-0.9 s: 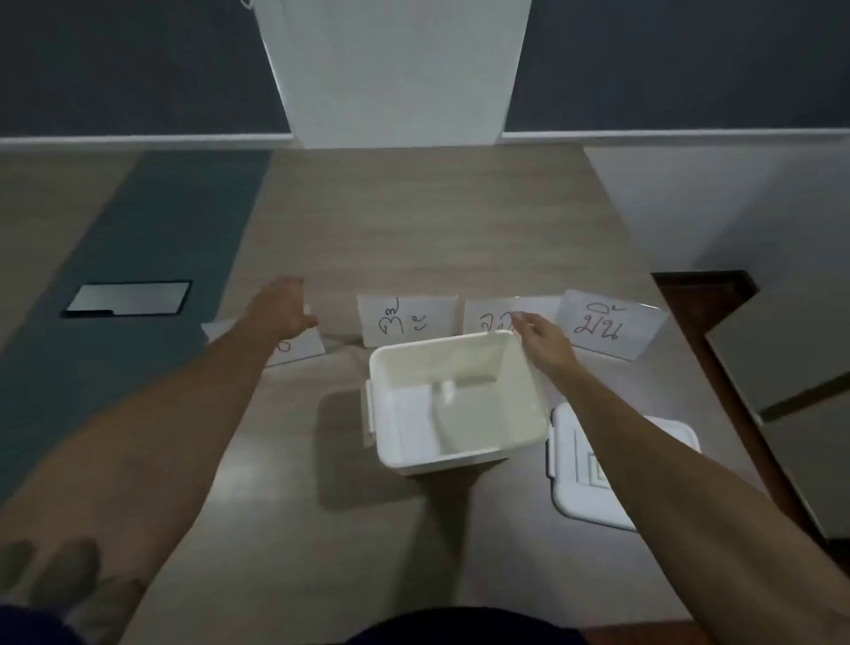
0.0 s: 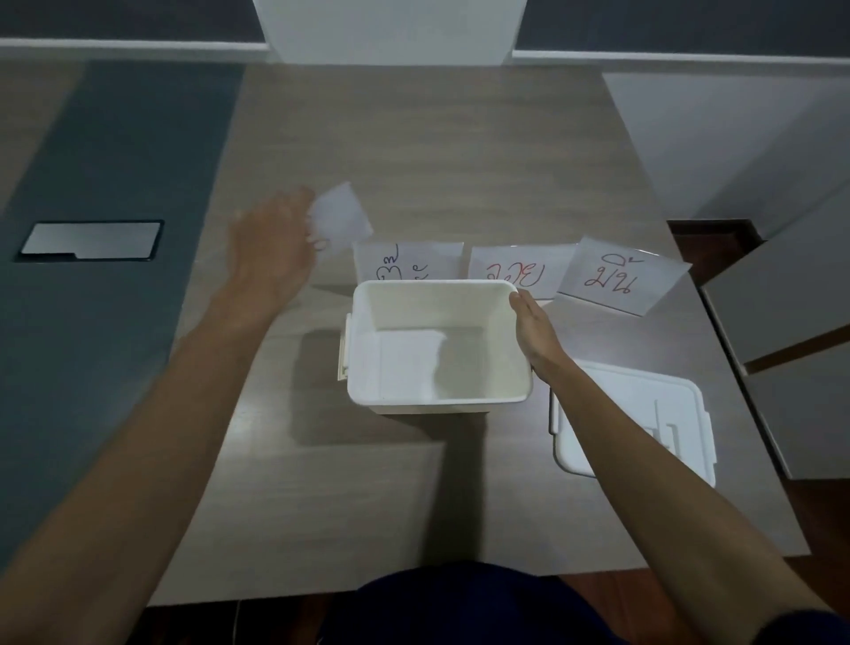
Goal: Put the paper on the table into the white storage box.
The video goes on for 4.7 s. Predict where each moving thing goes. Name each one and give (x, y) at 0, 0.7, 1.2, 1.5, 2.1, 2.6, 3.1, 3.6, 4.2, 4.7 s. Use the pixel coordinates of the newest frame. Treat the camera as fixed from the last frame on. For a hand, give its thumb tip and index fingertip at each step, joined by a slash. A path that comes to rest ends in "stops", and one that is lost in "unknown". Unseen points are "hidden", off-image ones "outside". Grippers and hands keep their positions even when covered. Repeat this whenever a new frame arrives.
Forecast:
white paper name card with dark writing: (308, 231) (401, 336) (461, 403) (461, 403) hidden hidden hidden hidden hidden hidden
white paper name card with dark writing: (408, 265) (408, 265) (408, 265) (403, 266) (469, 372) (464, 397) (464, 397) hidden hidden hidden
white paper name card with red writing: (521, 271) (521, 271) (521, 271) (521, 271) (521, 271) (521, 271) (482, 210) (473, 377) (498, 356) (498, 356)
white paper name card with red writing: (622, 277) (622, 277) (622, 277) (622, 277) (622, 277) (622, 277) (622, 277) (622, 277) (616, 273) (498, 329)
white storage box: (437, 346) (441, 347) (455, 353) (455, 355) (458, 348) (462, 345) (466, 342) (480, 331) (500, 321) (499, 322)
left hand: (293, 235)/(305, 211) (481, 379)/(468, 384) (444, 254)/(445, 242) (404, 246)/(404, 244) (467, 352)/(472, 354) (413, 328)/(403, 305) (374, 321)/(373, 297) (390, 309)/(388, 288) (412, 291)/(414, 270) (412, 291)/(412, 273)
right hand: (515, 297)/(501, 289) (514, 294)/(499, 290) (531, 297)/(514, 292) (531, 299)/(515, 295) (532, 296)/(521, 290) (527, 255)/(536, 230) (513, 207)/(516, 200) (463, 354)/(495, 384) (621, 256)/(627, 252) (498, 307)/(493, 307)

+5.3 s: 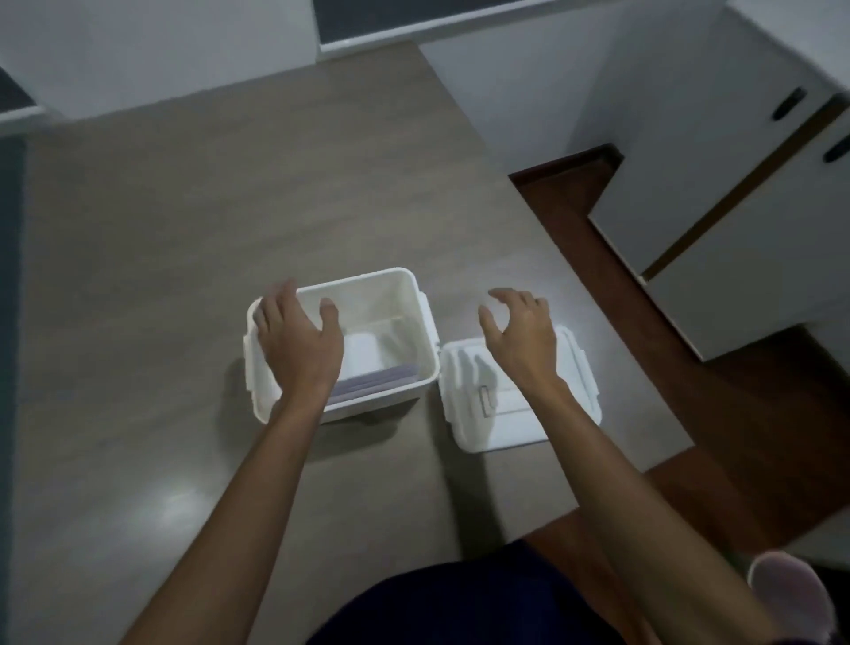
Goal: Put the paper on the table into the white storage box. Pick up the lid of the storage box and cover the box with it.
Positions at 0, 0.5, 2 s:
white storage box lid: (519, 388) (551, 402) (345, 341)
left hand: (322, 304)/(291, 287) (522, 385)/(495, 364) (278, 355)/(257, 356)
right hand: (483, 309)/(491, 294) (580, 399)/(619, 382) (371, 328)/(426, 297)

